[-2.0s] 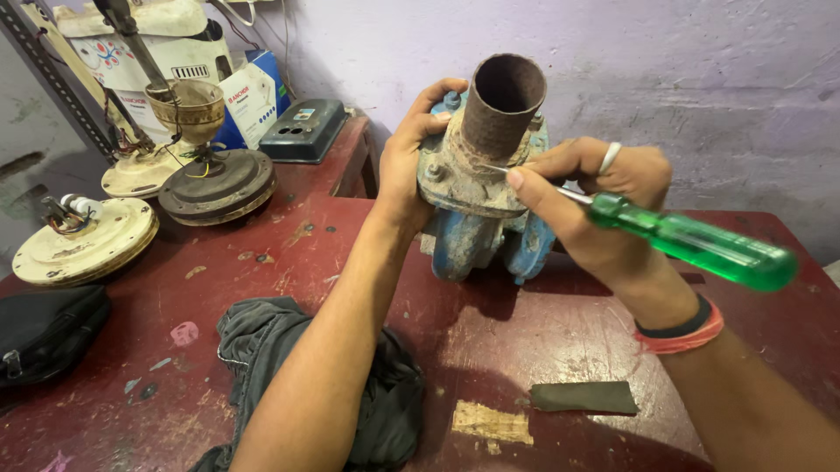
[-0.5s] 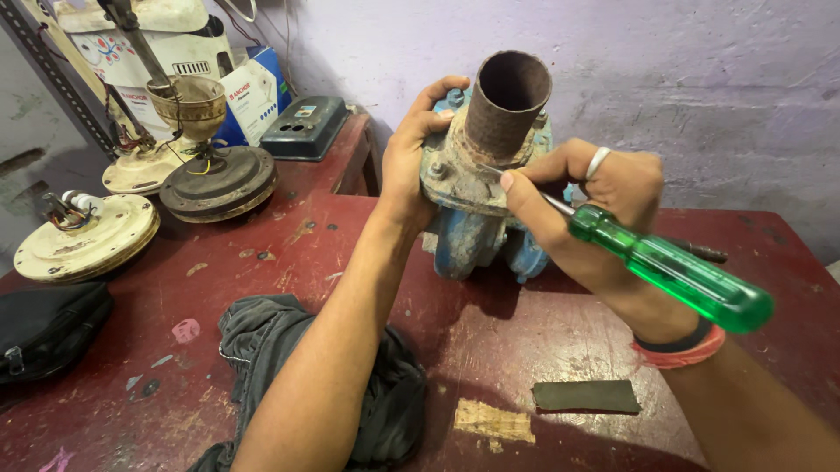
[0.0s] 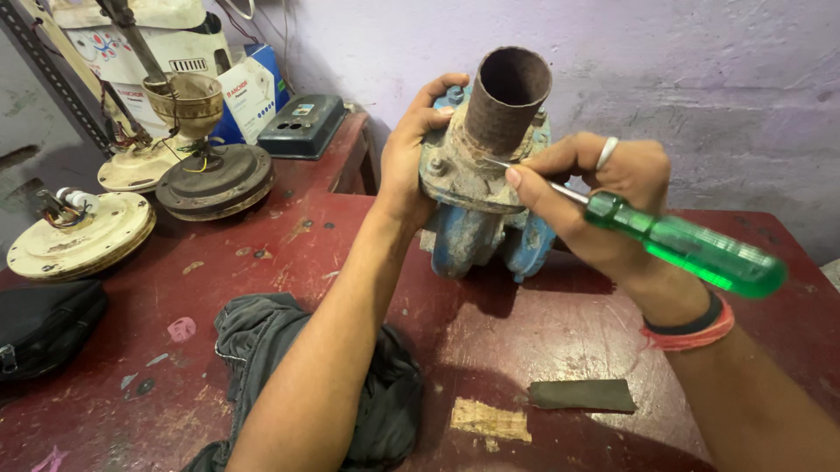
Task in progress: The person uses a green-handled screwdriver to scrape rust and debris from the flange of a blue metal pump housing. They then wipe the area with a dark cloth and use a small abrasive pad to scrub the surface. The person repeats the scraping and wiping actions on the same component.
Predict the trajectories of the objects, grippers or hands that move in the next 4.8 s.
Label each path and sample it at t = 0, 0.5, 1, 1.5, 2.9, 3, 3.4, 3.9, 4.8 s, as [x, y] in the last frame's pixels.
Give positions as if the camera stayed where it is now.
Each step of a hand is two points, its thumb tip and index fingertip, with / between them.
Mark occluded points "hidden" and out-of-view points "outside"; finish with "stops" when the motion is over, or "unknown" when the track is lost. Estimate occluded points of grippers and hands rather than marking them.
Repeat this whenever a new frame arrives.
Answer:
green-handled screwdriver: [635, 223] [665, 184] [667, 178] [666, 180] [674, 163] [678, 165] [668, 186] [670, 179] [645, 190]
right hand: [523, 167]/[531, 170] [531, 161]/[539, 162] [544, 160]/[551, 164] [544, 153]/[551, 157] [552, 146]/[556, 159] [551, 147]/[554, 153] [535, 147]/[541, 158] [537, 158]/[544, 163] [530, 156]/[537, 161]

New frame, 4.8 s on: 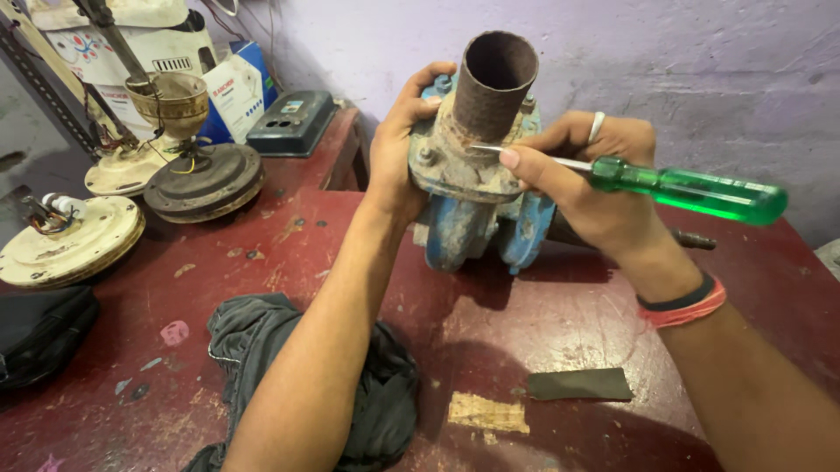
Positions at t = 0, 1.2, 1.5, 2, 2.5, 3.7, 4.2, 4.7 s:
green-handled screwdriver: [633, 178] [708, 156] [703, 181] [706, 176] [687, 185] [695, 175] [691, 165] [694, 136]
blue metal pump housing with rusty pipe: [478, 170] [492, 184] stops
left hand: [431, 105]/[449, 66] [443, 115]/[460, 95] [444, 120]/[459, 89] stops
right hand: [518, 148]/[525, 153] [571, 151]/[578, 146] [564, 147]/[568, 151] [557, 147]/[562, 161] [558, 146]/[563, 155] [564, 142]/[567, 152] [570, 149]/[573, 157] [584, 134]/[595, 153]

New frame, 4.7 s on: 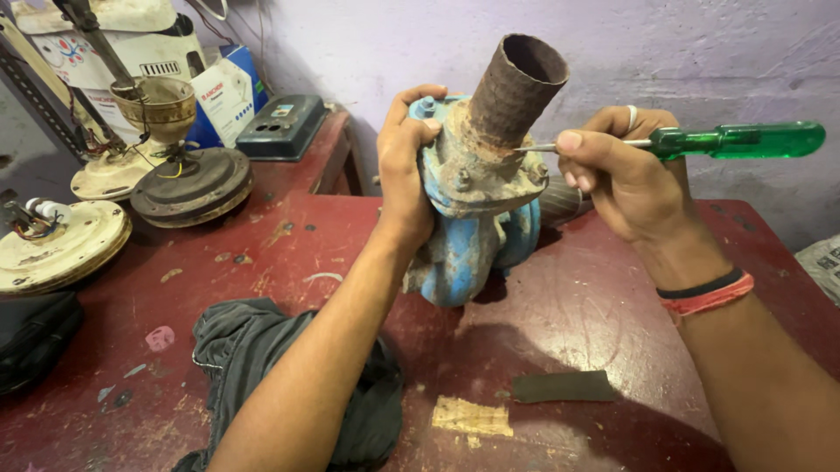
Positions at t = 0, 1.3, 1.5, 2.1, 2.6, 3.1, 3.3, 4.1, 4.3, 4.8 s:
green-handled screwdriver: [679, 143] [650, 234] [612, 250] [679, 222] [644, 241] [653, 289] [660, 245] [694, 167] [692, 175] [715, 233]
left hand: [427, 127]/[445, 93] [428, 126]/[446, 94] [428, 127]/[446, 94] [430, 126]/[447, 94] [429, 125]/[446, 93] [429, 125]/[444, 92] [431, 124]/[446, 91] [429, 126]/[445, 92] [429, 124]/[447, 93] [420, 98]/[411, 69]
right hand: [571, 139]/[582, 159] [550, 144]/[553, 165] [545, 152]/[549, 168] [571, 138]/[571, 170] [562, 145]/[560, 172] [538, 176]/[540, 198] [533, 159]/[539, 180] [535, 141]/[548, 170] [538, 145]/[551, 174] [542, 142]/[560, 158]

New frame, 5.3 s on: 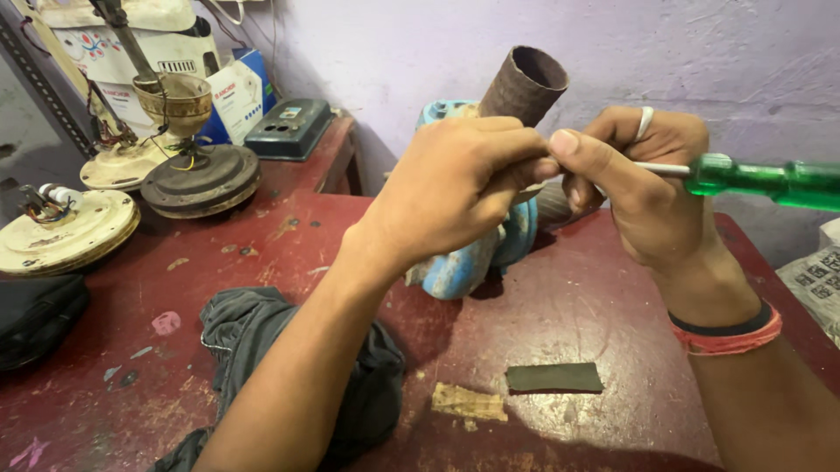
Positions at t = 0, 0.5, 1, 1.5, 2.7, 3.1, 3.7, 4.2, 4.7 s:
green-handled screwdriver: [728, 177] [712, 146] [715, 184] [639, 200] [589, 219] [589, 225] [576, 225] [559, 223] [649, 182]
left hand: [553, 163]/[541, 157] [488, 130]/[478, 80] [503, 158]/[487, 81] [513, 188]/[488, 85] [493, 204]/[489, 94] [494, 203]/[489, 92] [490, 200]/[487, 92] [484, 197]/[484, 89] [491, 201]/[485, 92]
right hand: [567, 138]/[570, 174] [640, 136]/[644, 127] [640, 144]/[638, 168] [575, 170]/[587, 163] [532, 199]/[530, 174] [532, 199]/[521, 173] [526, 194]/[513, 172] [524, 193]/[512, 169] [586, 159]/[568, 158]

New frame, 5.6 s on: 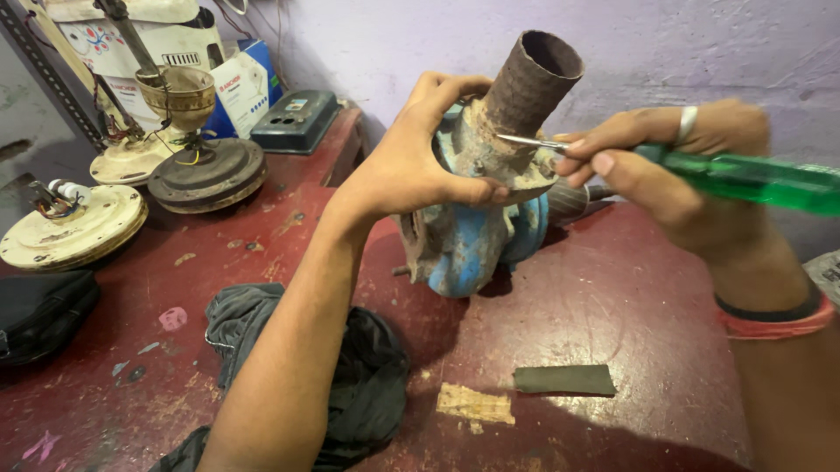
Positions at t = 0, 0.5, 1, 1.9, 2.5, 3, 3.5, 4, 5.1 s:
green-handled screwdriver: [680, 165] [693, 154] [684, 167] [712, 223] [755, 226] [678, 228] [644, 219] [619, 211] [580, 190]
blue metal pump housing with rusty pipe: [486, 174] [487, 175] [485, 174] [483, 158] [501, 128] [498, 122] [511, 136] stops
left hand: [494, 200]/[490, 82] [497, 199]/[490, 81] [501, 204]/[492, 88] [444, 121]/[467, 101] [468, 105]/[490, 81] [466, 103]/[467, 47] [476, 114]/[481, 64] [474, 114]/[477, 66] [477, 114]/[477, 82]
right hand: [606, 147]/[580, 145] [634, 143]/[602, 142] [627, 150]/[594, 152] [634, 206]/[607, 194] [662, 190]/[630, 182] [601, 203]/[613, 169] [575, 188]/[579, 137] [562, 179]/[560, 128] [539, 171]/[536, 122]

